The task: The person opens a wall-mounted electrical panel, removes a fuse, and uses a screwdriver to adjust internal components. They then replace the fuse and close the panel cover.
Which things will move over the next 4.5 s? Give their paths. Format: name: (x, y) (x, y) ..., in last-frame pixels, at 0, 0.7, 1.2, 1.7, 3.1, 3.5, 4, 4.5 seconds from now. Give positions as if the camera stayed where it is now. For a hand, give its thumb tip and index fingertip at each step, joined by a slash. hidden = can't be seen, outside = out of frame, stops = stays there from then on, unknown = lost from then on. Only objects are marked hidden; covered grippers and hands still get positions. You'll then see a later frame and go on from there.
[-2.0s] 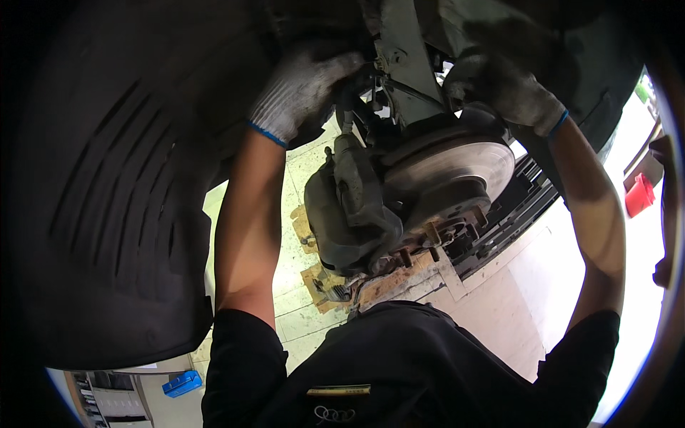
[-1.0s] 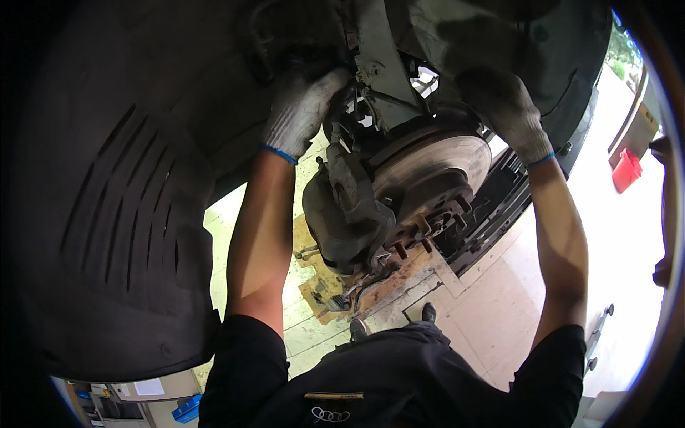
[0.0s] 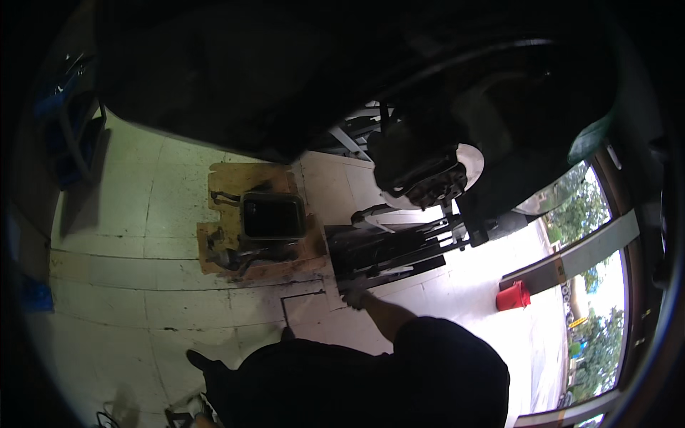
left hand: (188, 386)/(191, 388) (119, 301)/(119, 303) (80, 331)/(82, 339) (100, 113)/(98, 120) (133, 129)/(136, 134) (149, 152)/(154, 156) (140, 239)/(149, 242) (173, 256)/(171, 248)
right hand: (338, 297)/(340, 299) (251, 297)/(257, 301) (105, 153)/(107, 160) (179, 185)/(180, 189) (134, 71)/(135, 74) (119, 88)/(120, 88) (86, 169)/(88, 172) (71, 376)/(73, 375)

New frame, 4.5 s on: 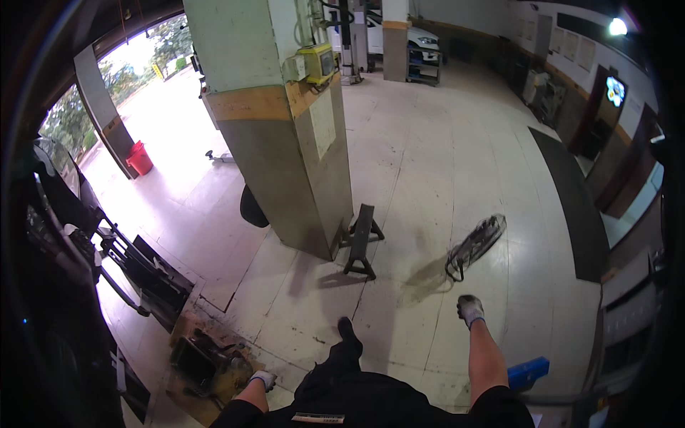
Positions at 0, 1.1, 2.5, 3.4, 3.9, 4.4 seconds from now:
flat black-handled blade tool: hidden (305, 48) (308, 51) (297, 45) (310, 70) (308, 80)
left hand: (276, 377)/(276, 384) (297, 59)/(299, 52) (307, 53)/(293, 52) (290, 58)/(287, 57) (319, 77)/(311, 72) (319, 88)/(313, 82)
right hand: (457, 303)/(455, 304) (321, 53)/(313, 48) (318, 52)/(309, 48) (327, 51)/(319, 38) (323, 66)/(318, 44) (329, 79)/(322, 52)

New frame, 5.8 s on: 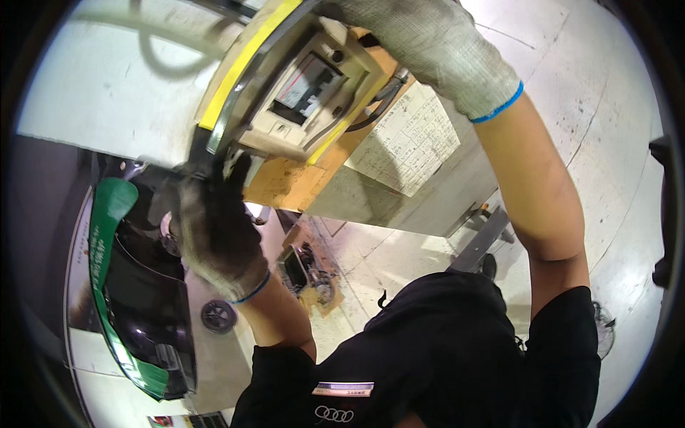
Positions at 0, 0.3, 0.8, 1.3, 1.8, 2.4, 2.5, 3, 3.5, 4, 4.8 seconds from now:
flat black-handled blade tool: (163, 174) (201, 155) (220, 164) (302, 198) (319, 208) (307, 211) (312, 209) (301, 211) (301, 208) (307, 180) (310, 159)
smoky translucent panel flap: (260, 75) (270, 77) (303, 78) (241, 109) (241, 109) (241, 109) (241, 109) (241, 109) (241, 109) (261, 81) (294, 42)
beige breaker box cover with yellow tape: (300, 91) (295, 93) (301, 94) (302, 82) (310, 78) (316, 82) (317, 82) (329, 86) (320, 86) (325, 74) (338, 38)
left hand: (192, 201)/(195, 154) (243, 177)/(221, 156) (239, 178)/(234, 161) (295, 189)/(279, 168) (321, 205)/(309, 177) (317, 213)/(297, 192) (319, 215)/(297, 190) (310, 198)/(283, 181) (307, 194)/(288, 191) (316, 180)/(312, 177) (314, 178)/(304, 174)
right hand: outside outside outside (311, 56)/(268, 35) (300, 74)/(245, 27) (316, 69)/(275, 22) (316, 71)/(274, 26) (347, 69)/(288, 27) (323, 90)/(269, 39) (316, 81)/(247, 45) (358, 19)/(360, 11)

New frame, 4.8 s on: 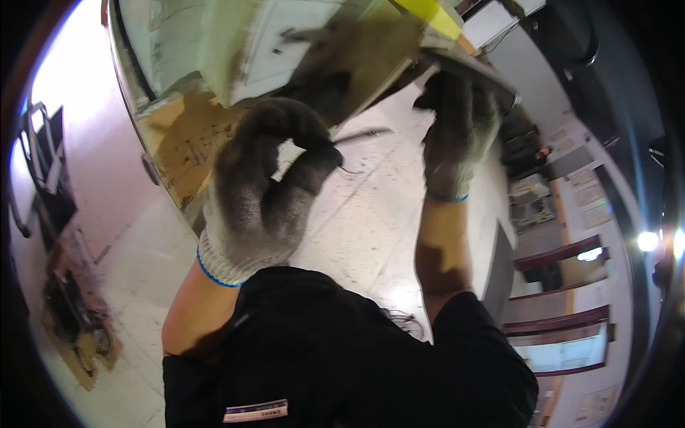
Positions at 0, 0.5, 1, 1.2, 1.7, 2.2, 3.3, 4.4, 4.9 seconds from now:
flat black-handled blade tool: (355, 136) (308, 93) (295, 120) (288, 128) (299, 123) (295, 123) (174, 181) (271, 186) (243, 181)
smoky translucent panel flap: (471, 73) (391, 31) (391, 31) (391, 31) (391, 31) (391, 31) (421, 71) (431, 82) (446, 76)
beige breaker box cover with yellow tape: (396, 53) (339, 46) (348, 59) (345, 56) (351, 60) (352, 62) (378, 75) stops
left hand: (322, 160)/(314, 149) (323, 136)/(300, 109) (323, 152)/(281, 106) (314, 162)/(281, 116) (324, 159)/(291, 125) (320, 152)/(288, 125) (201, 203)/(184, 174) (270, 207)/(255, 206) (248, 203)/(246, 195)
right hand: (454, 78)/(442, 67) (381, 78)/(366, 68) (381, 85)/(363, 78) (375, 80)/(361, 75) (374, 85)/(366, 77) (378, 83)/(368, 74) (393, 95)/(394, 68) (382, 109)/(390, 80) (394, 89)/(402, 69)

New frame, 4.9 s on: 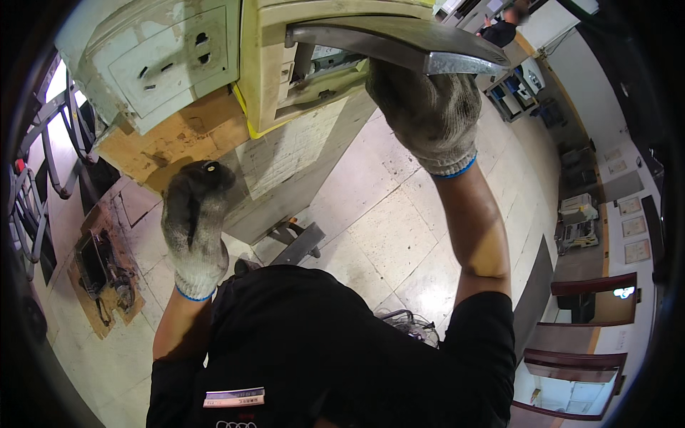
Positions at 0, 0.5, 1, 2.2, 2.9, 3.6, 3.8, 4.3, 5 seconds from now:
flat black-handled blade tool: (212, 171) (247, 184) (249, 178) (229, 132) (230, 131) (349, 270) (304, 280) hidden hidden
smoky translucent panel flap: (401, 43) (397, 40) (401, 42) (360, 14) (360, 14) (360, 14) hidden hidden hidden
left hand: (212, 192)/(216, 184) (243, 207)/(240, 192) (243, 201)/(243, 191) (270, 109)/(256, 134) (257, 100)/(254, 126) (341, 260)/(347, 273) (308, 277)/(303, 277) (374, 195)/(370, 195) (467, 154)/(457, 151)
right hand: (379, 72)/(377, 47) (370, 66)/(379, 56) (374, 71)/(369, 45) (332, 278)/(336, 279) (398, 339)/(400, 342) (444, 283)/(444, 293) (442, 274)/(440, 277) (456, 310)/(454, 314) (488, 235)/(485, 240)

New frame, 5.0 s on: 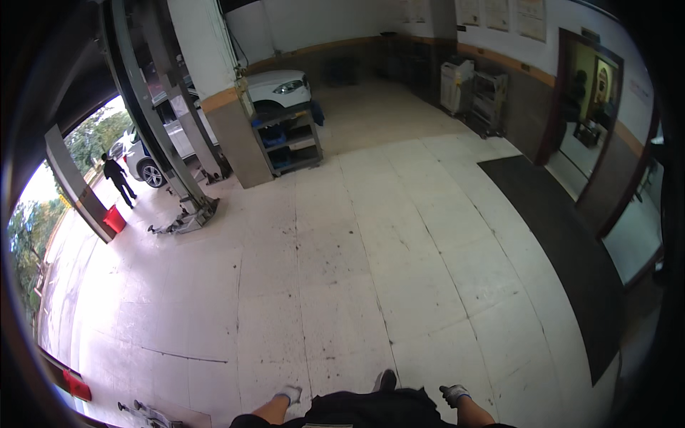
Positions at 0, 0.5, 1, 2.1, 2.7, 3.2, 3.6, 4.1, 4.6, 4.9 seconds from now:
left hand: (303, 389)/(296, 392) (329, 288)/(325, 293) (368, 170)/(366, 178) (380, 119)/(379, 120) (382, 102)/(382, 103) (384, 87)/(383, 88) (379, 86)/(378, 87) (396, 67)/(397, 68) (413, 57)/(414, 58) (414, 59)/(416, 60)
right hand: (440, 389)/(442, 398) (451, 296)/(450, 301) (448, 250)/(447, 252) (436, 139)/(437, 139) (423, 103)/(424, 104) (422, 93)/(423, 94) (413, 73)/(415, 76) (420, 83)/(420, 82) (419, 65)/(419, 66) (399, 67)/(399, 67)

